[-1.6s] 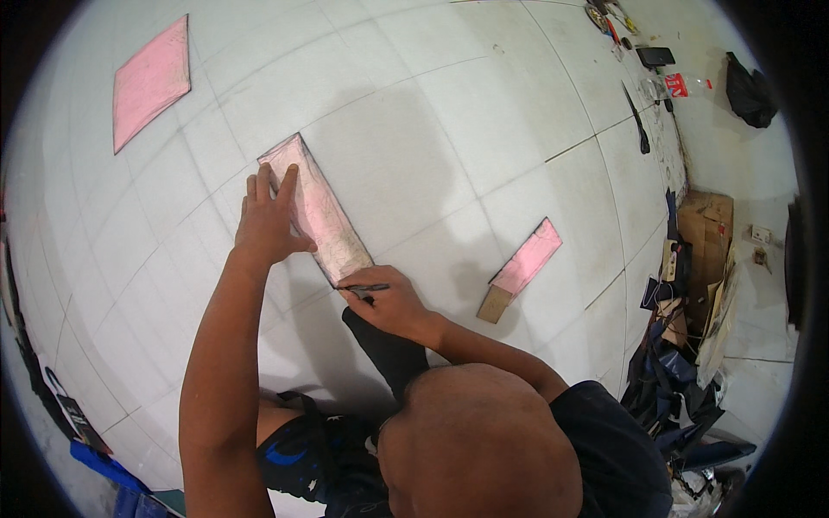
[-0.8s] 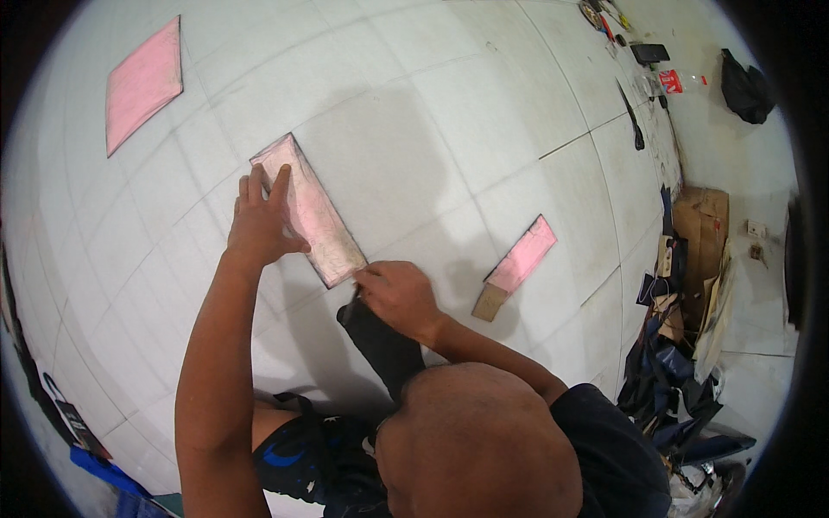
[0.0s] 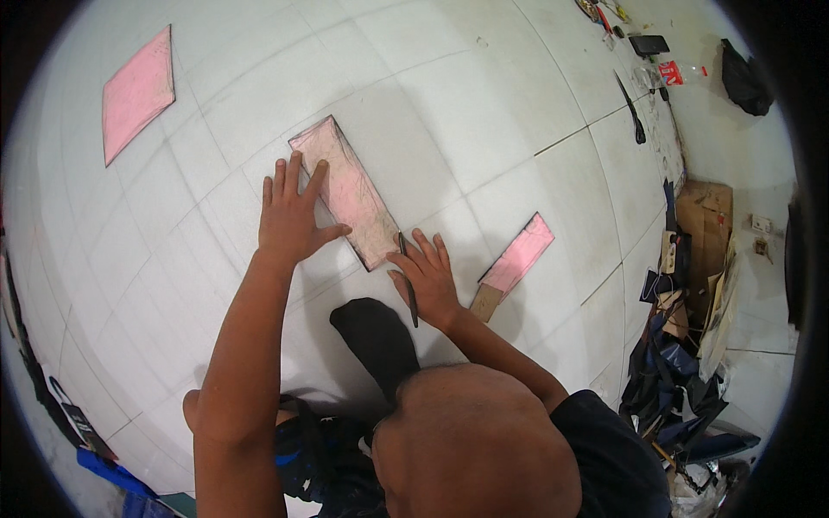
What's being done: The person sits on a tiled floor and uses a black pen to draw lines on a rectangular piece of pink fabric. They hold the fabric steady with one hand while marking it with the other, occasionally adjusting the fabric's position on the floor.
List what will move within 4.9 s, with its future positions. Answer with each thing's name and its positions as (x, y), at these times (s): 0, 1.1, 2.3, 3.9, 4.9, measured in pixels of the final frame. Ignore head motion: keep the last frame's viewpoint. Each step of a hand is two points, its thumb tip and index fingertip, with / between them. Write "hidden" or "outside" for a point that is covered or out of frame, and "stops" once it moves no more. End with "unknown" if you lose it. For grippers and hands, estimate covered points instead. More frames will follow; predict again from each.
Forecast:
black pen: (408, 281) (401, 274) (375, 73) (430, 258) (400, 266)
left hand: (342, 232)/(320, 161) (333, 226)/(302, 152) (333, 229)/(315, 148) stops
right hand: (394, 273)/(389, 254) (386, 268)/(381, 247) (337, 87)/(340, 82) (413, 255)/(410, 243) (376, 271)/(375, 261)

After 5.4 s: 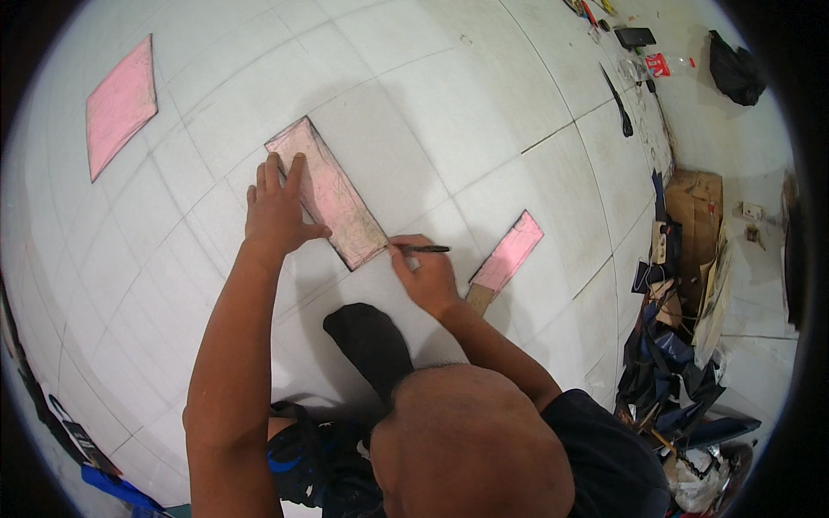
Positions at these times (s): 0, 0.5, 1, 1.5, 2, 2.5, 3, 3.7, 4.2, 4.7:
long worn pink rectangular fabric template: (328, 192) (330, 192) (330, 192) (329, 192) (359, 167) (386, 149) (387, 148) (387, 148) (376, 147) (365, 164)
black pen: (420, 249) (387, 273) (424, 248) (356, 308) (393, 247) (421, 245) (496, 268) (489, 244) (408, 198) (411, 228)
left hand: (321, 235)/(299, 154) (322, 236)/(299, 156) (322, 235)/(299, 155) (322, 235)/(298, 156) (349, 224)/(324, 181) (260, 355)/(267, 381) (312, 333)/(280, 307) (297, 346)/(266, 321) (313, 253)/(279, 215) (359, 193)/(326, 139)
right hand: (389, 256)/(390, 248) (366, 277)/(366, 269) (400, 250)/(402, 240) (352, 300)/(346, 281) (375, 239)/(377, 215) (403, 234)/(406, 215) (486, 263)/(491, 250) (477, 238)/(485, 222) (391, 194)/(394, 169) (388, 227)/(388, 202)

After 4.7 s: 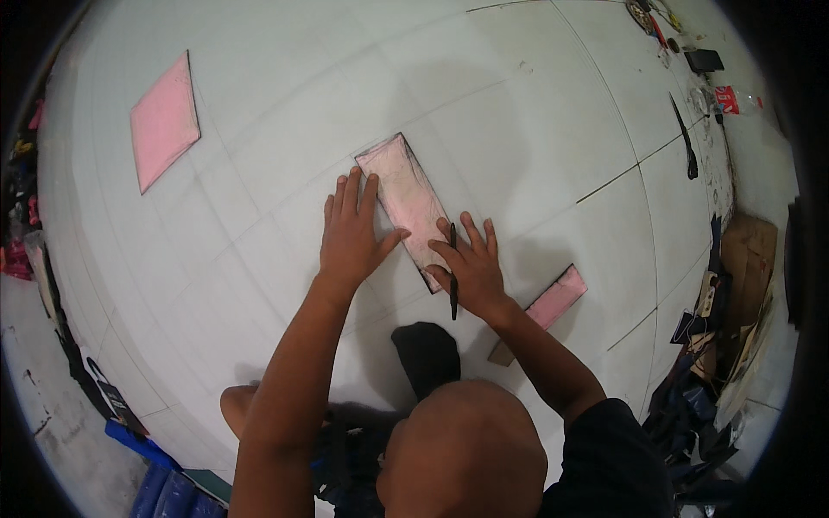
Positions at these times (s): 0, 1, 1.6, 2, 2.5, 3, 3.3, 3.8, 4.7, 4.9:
black pen: (453, 271) (460, 265) (466, 273) (467, 274) (480, 225) (429, 127) (422, 140) (491, 278) (459, 226) (436, 178)
left hand: (404, 232)/(372, 176) (400, 233)/(366, 167) (406, 245)/(367, 167) (405, 248)/(385, 163) (406, 246)/(387, 160) (408, 246)/(394, 155) stops
right hand: (431, 267)/(433, 243) (436, 261)/(442, 235) (444, 267)/(449, 245) (444, 268)/(451, 246) (457, 203)/(462, 174) (407, 131)/(405, 123) (408, 142)/(402, 128) (473, 267)/(470, 253) (459, 248)/(471, 242) (430, 196)/(444, 191)

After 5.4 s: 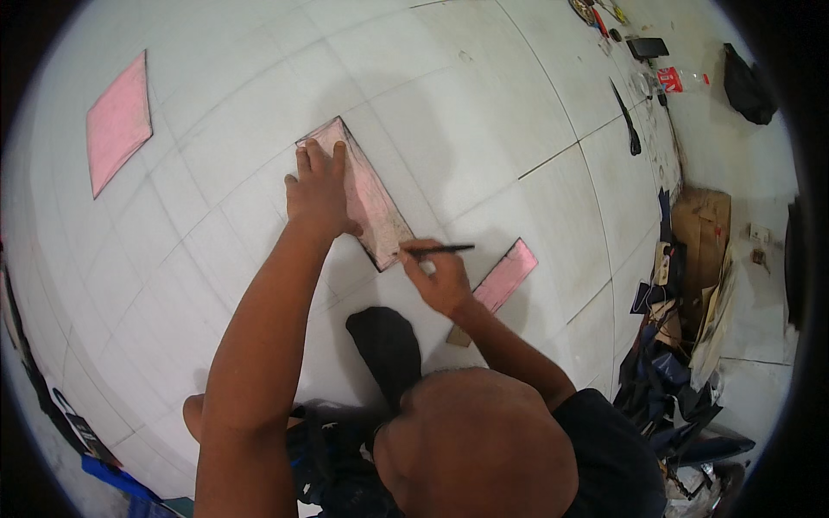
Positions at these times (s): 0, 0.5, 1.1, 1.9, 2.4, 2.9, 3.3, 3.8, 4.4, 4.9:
long worn pink rectangular fabric template: (359, 193) (359, 193) (357, 194) (388, 183) (397, 170) stops
black pen: (437, 249) (417, 273) (446, 251) (446, 279) (442, 269) (441, 269) (440, 269) (442, 266) (459, 245) (416, 101)
left hand: (353, 234)/(335, 143) (352, 233)/(335, 143) (350, 233)/(334, 143) (382, 223)/(362, 153) (395, 208)/(367, 134) (394, 208)/(364, 134) (391, 206)/(362, 132) (392, 206)/(362, 133) (388, 208)/(376, 133) (391, 210)/(381, 134)
right hand: (401, 256)/(402, 248) (393, 277)/(394, 269) (423, 255)/(425, 247) (432, 267)/(434, 251) (430, 258)/(434, 240) (429, 258)/(432, 239) (429, 257)/(433, 238) (430, 256)/(435, 236) (443, 229)/(449, 206) (397, 102)/(393, 94)

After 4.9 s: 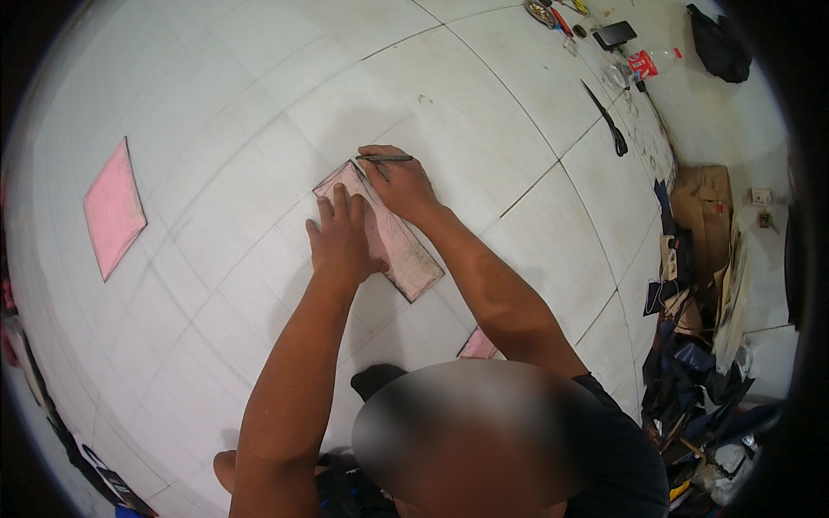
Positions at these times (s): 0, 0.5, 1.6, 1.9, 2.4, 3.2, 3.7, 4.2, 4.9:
long worn pink rectangular fabric template: (380, 229) (377, 231) (377, 231) (376, 231) (375, 232) (375, 231) (408, 214) (413, 204) (413, 203)
black pen: (383, 158) (385, 199) (435, 245) (450, 292) (446, 296) (412, 326) (461, 303) (459, 293) (460, 291)
right hand: (364, 164)/(360, 155) (380, 200)/(377, 190) (421, 244)/(420, 231) (427, 299)/(426, 291) (426, 302)/(427, 294) (416, 318)/(414, 302) (447, 290)/(451, 271) (444, 284)/(452, 263) (446, 282)/(455, 260)

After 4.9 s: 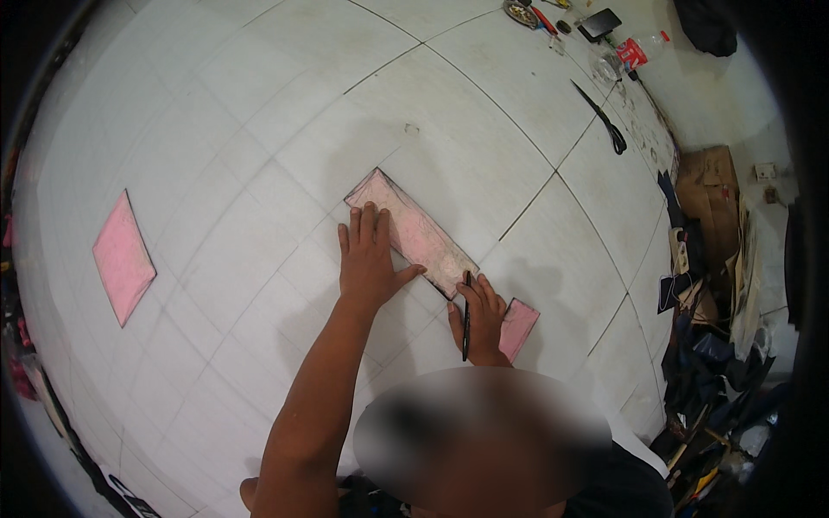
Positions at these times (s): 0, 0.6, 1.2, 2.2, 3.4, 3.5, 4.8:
black pen: (466, 316) (467, 317) (468, 320) (471, 229) (503, 285) (503, 286) (482, 294)
right hand: (452, 307)/(459, 285) (452, 308)/(459, 287) (457, 307)/(458, 288) (447, 221)/(448, 203) (486, 282)/(486, 275) (487, 282)/(486, 275) (460, 301)/(461, 293)

